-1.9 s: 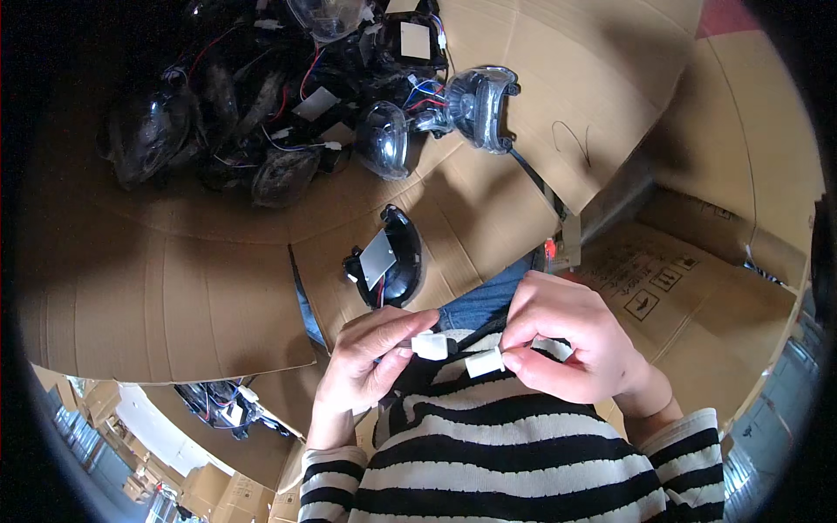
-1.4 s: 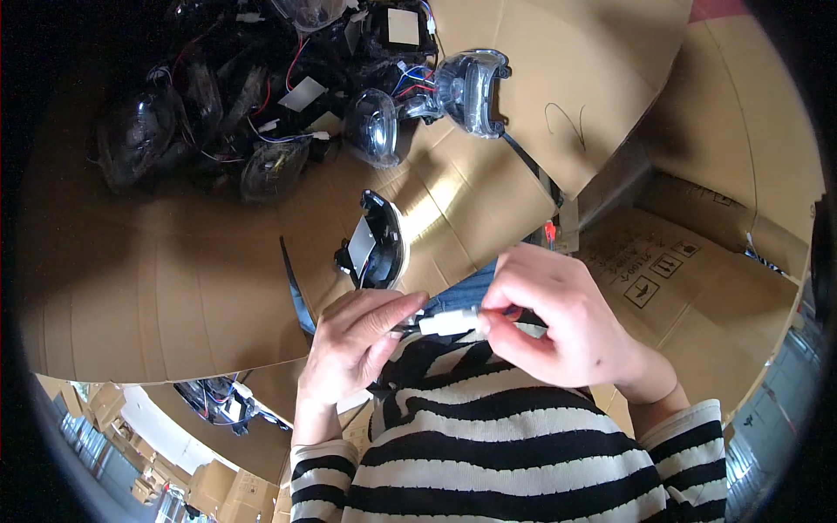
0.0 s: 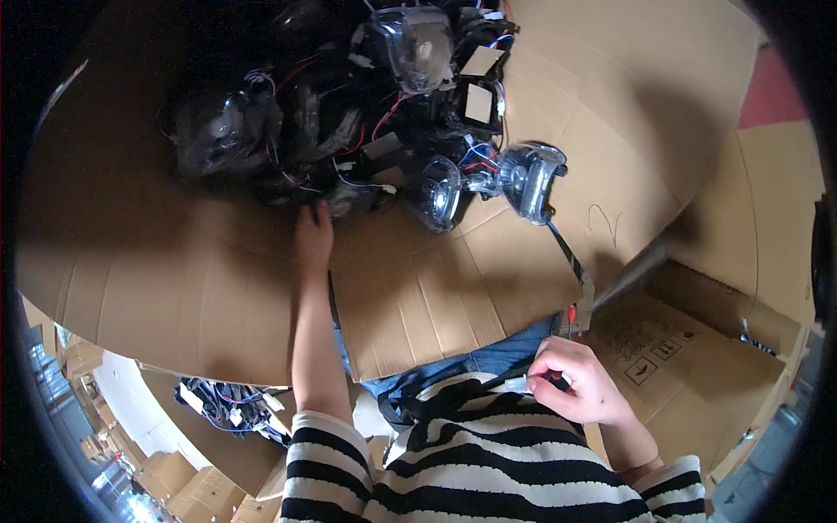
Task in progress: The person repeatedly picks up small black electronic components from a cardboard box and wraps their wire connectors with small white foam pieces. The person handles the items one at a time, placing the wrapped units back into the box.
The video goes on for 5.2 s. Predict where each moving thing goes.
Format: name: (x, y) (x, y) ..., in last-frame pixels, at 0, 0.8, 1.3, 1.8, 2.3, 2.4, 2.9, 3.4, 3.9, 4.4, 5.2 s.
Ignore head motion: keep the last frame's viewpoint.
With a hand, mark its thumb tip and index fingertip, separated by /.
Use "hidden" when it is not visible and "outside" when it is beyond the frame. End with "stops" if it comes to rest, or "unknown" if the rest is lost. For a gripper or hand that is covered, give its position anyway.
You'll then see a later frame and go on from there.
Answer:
white test connector with leads: (517, 384) (499, 387) (490, 396) (498, 386) (499, 367) (523, 364) (524, 405) (526, 394) (515, 371) (530, 387) (514, 390)
black lamp unit with wires: (348, 196) (359, 228) (407, 298) (436, 306) (447, 313) (446, 316) (450, 315) (443, 309) (440, 305) hidden hidden
left hand: (324, 203)/(314, 203) (306, 213)/(331, 217) (395, 334)/(417, 322) (460, 376)/(471, 361) (461, 382)/(473, 354) (459, 380)/(472, 337) (455, 376)/(466, 343) (452, 376)/(466, 346) (438, 369)/(458, 344) unknown
right hand: (532, 387)/(537, 383) (516, 388)/(521, 386) (505, 399)/(514, 390) (515, 392)/(524, 385) (522, 373)/(531, 368) (543, 369)/(553, 365) (541, 407)/(551, 400) (542, 398)/(553, 389) (539, 370)/(547, 370) (547, 387)/(553, 383) (528, 391)/(532, 390)

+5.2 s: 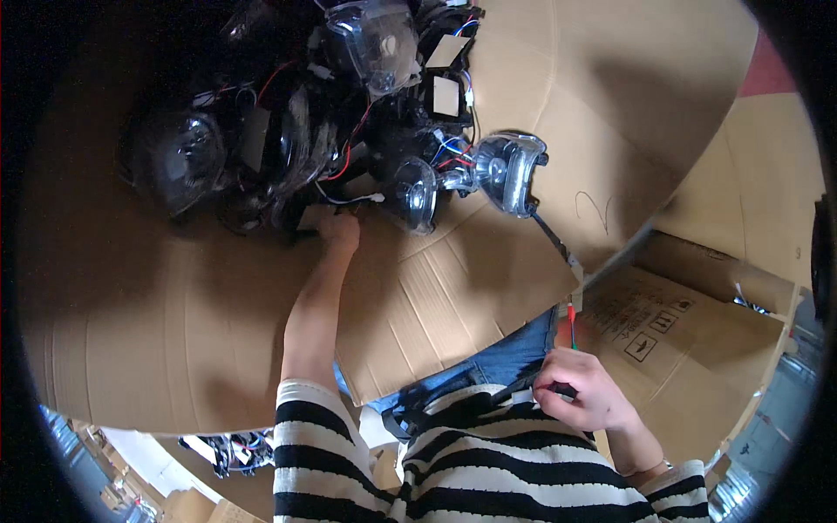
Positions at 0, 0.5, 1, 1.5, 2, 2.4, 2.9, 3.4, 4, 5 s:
white test connector with leads: (523, 396) (499, 390) (513, 388) (520, 410) (566, 419) (520, 444) (511, 420) (580, 409) (561, 379) (547, 383)
black lamp unit with wires: (318, 217) (334, 258) (404, 294) (425, 336) (449, 353) (494, 394) (506, 384) (497, 351) (484, 343) hidden
left hand: (346, 226)/(341, 216) (356, 261)/(353, 262) (384, 317)/(377, 308) (423, 340)/(435, 317) (486, 420)/(489, 383) (502, 478)/(501, 467) (496, 449)/(510, 452) (466, 406)/(479, 397) (458, 391)/(473, 383) (133, 448)/(123, 444)
right hand: (537, 395)/(541, 393) (516, 393)/(522, 386) (529, 386)/(533, 382) (535, 412)/(543, 405) (573, 416)/(577, 411) (536, 436)/(541, 428) (526, 419)/(542, 411) (596, 404)/(593, 399) (576, 380)/(588, 376) (563, 380)/(569, 377)

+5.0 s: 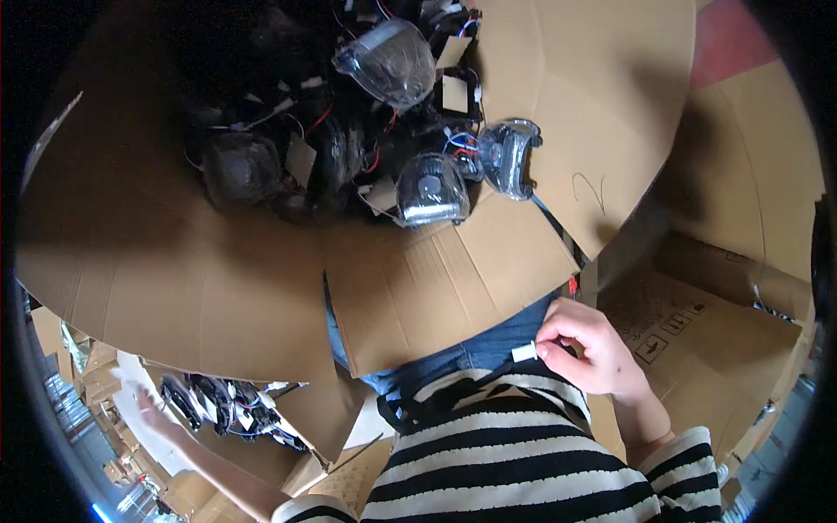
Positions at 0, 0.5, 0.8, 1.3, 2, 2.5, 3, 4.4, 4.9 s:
white test connector with leads: (523, 353) (514, 358) (500, 359) (475, 361) (465, 370) (480, 360) (528, 367) (549, 344) (522, 357)
black lamp unit with wires: (241, 167) (241, 167) (241, 167) (341, 301) (394, 304) (441, 309) (429, 293) (247, 420) hidden
left hand: (138, 392)/(129, 387) (315, 142)/(295, 139) (322, 129)/(319, 131) (321, 238)/(341, 224) (450, 362)/(460, 320) (464, 378)/(485, 353) (445, 363)/(458, 344) (142, 492)/(132, 479) (263, 361)/(257, 350)
right hand: (540, 352)/(547, 350) (534, 359)/(539, 355) (526, 350)/(529, 347) (490, 363)/(495, 358) (487, 372)/(492, 364) (502, 358)/(509, 353) (548, 367)/(552, 360) (565, 345)/(567, 345) (541, 355)/(546, 355)

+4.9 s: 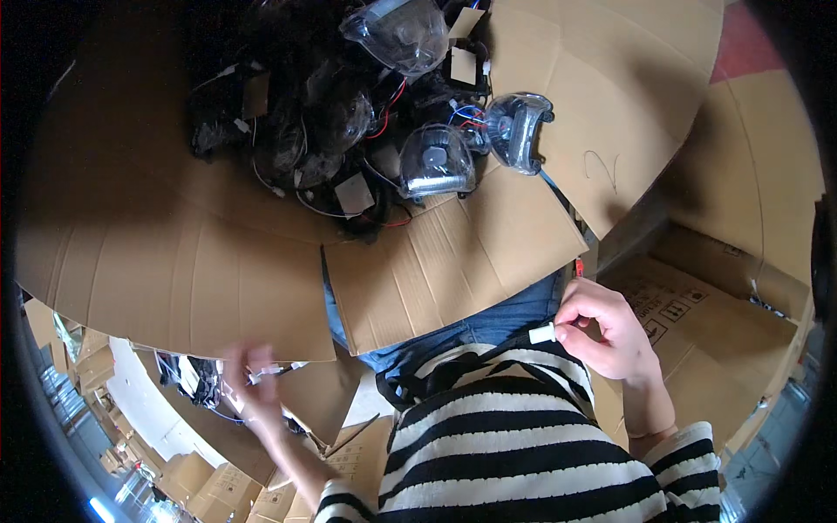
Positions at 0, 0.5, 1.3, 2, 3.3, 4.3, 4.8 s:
white test connector with leads: (541, 335) (530, 346) (494, 362) (501, 359) (559, 359) (569, 332) (558, 330)
black lamp unit with wires: (354, 197) (358, 196) (410, 245) (445, 284) (459, 273) (407, 281) hidden
left hand: (252, 343)/(245, 332) (358, 201)/(355, 193) (391, 256)/(392, 230) (450, 380)/(485, 329) (453, 353)/(462, 341) (477, 357)/(485, 340) unknown
right hand: (561, 333)/(566, 333) (546, 345)/(552, 342) (513, 364)/(522, 357) (524, 356)/(532, 347) (581, 358)/(581, 351) (581, 332)/(583, 326) (570, 331)/(571, 326)

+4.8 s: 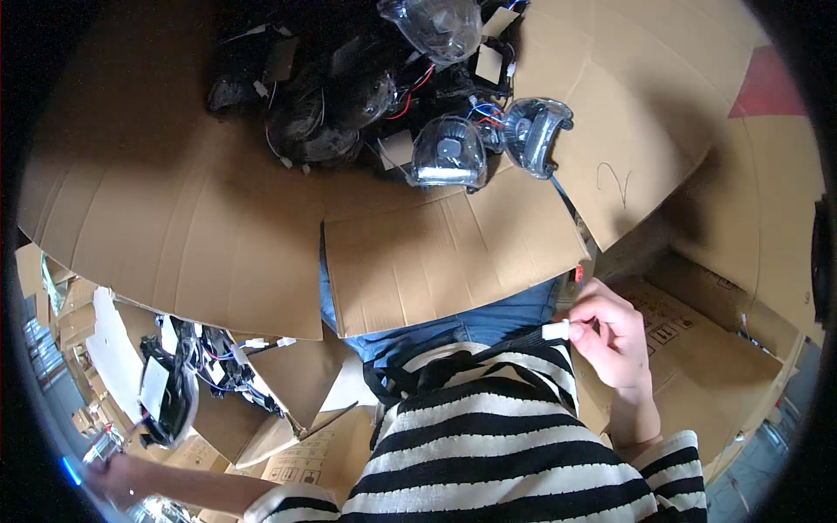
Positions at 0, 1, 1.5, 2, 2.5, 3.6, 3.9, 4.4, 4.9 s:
white test connector with leads: (556, 331) (532, 331) (524, 341) (514, 339) (515, 306) (456, 337) (449, 350) (515, 350) (513, 337)
black lamp unit with wires: (395, 149) (407, 145) (436, 119) (487, 237) (465, 237) (470, 250) (462, 253) (403, 238) (443, 246)
right hand: (568, 333)/(569, 328) (547, 332)/(550, 333) (539, 345)/(546, 339) (530, 344)/(539, 337) (528, 317)/(541, 314) (468, 346)/(473, 337) (463, 353)/(468, 347) (529, 352)/(532, 339) (527, 336)/(533, 324)

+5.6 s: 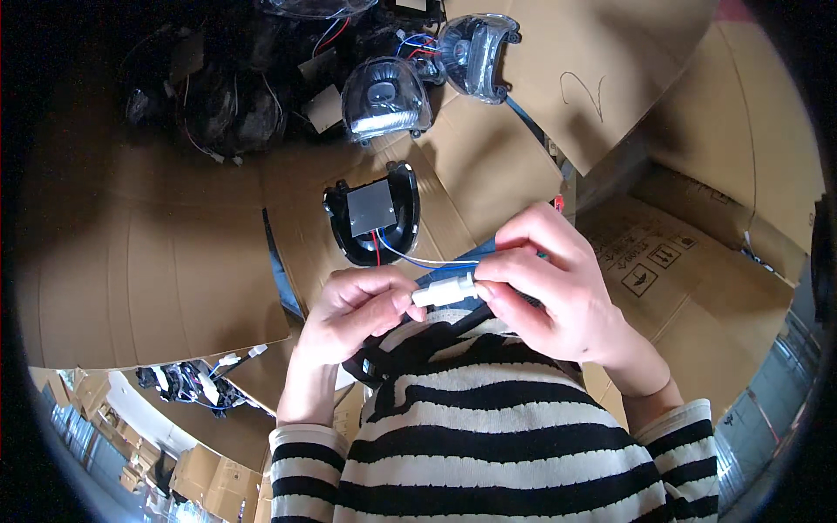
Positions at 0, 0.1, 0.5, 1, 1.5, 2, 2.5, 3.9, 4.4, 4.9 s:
white test connector with leads: (463, 286) (474, 288) (515, 275) (505, 246) (709, 48) hidden hidden (460, 352) (450, 354) (447, 349)
black lamp unit with wires: (373, 214) (373, 216) (363, 242) (157, 392) hidden hidden hidden hidden hidden hidden
large open cardboard box: (333, 118) (333, 118) (333, 118) (333, 118) (333, 118) (206, 11) (227, 13) (274, 59) stops
left hand: (401, 296)/(418, 306) (394, 294)/(413, 302) (248, 414)/(264, 399) (103, 476)/(95, 466) (145, 312)/(152, 299) (140, 296)/(143, 294) (181, 339)/(194, 338) (189, 103)/(184, 82) (154, 119)/(156, 119) (186, 136)/(178, 122)
right hand: (485, 291)/(494, 278) (496, 288)/(502, 276) (526, 271)/(530, 263) (536, 251)/(536, 241) (692, 71)/(691, 54) (632, 11)/(636, 15) (652, 68)/(649, 67) (480, 355)/(474, 345) (475, 354)/(467, 343) (472, 351)/(465, 339)

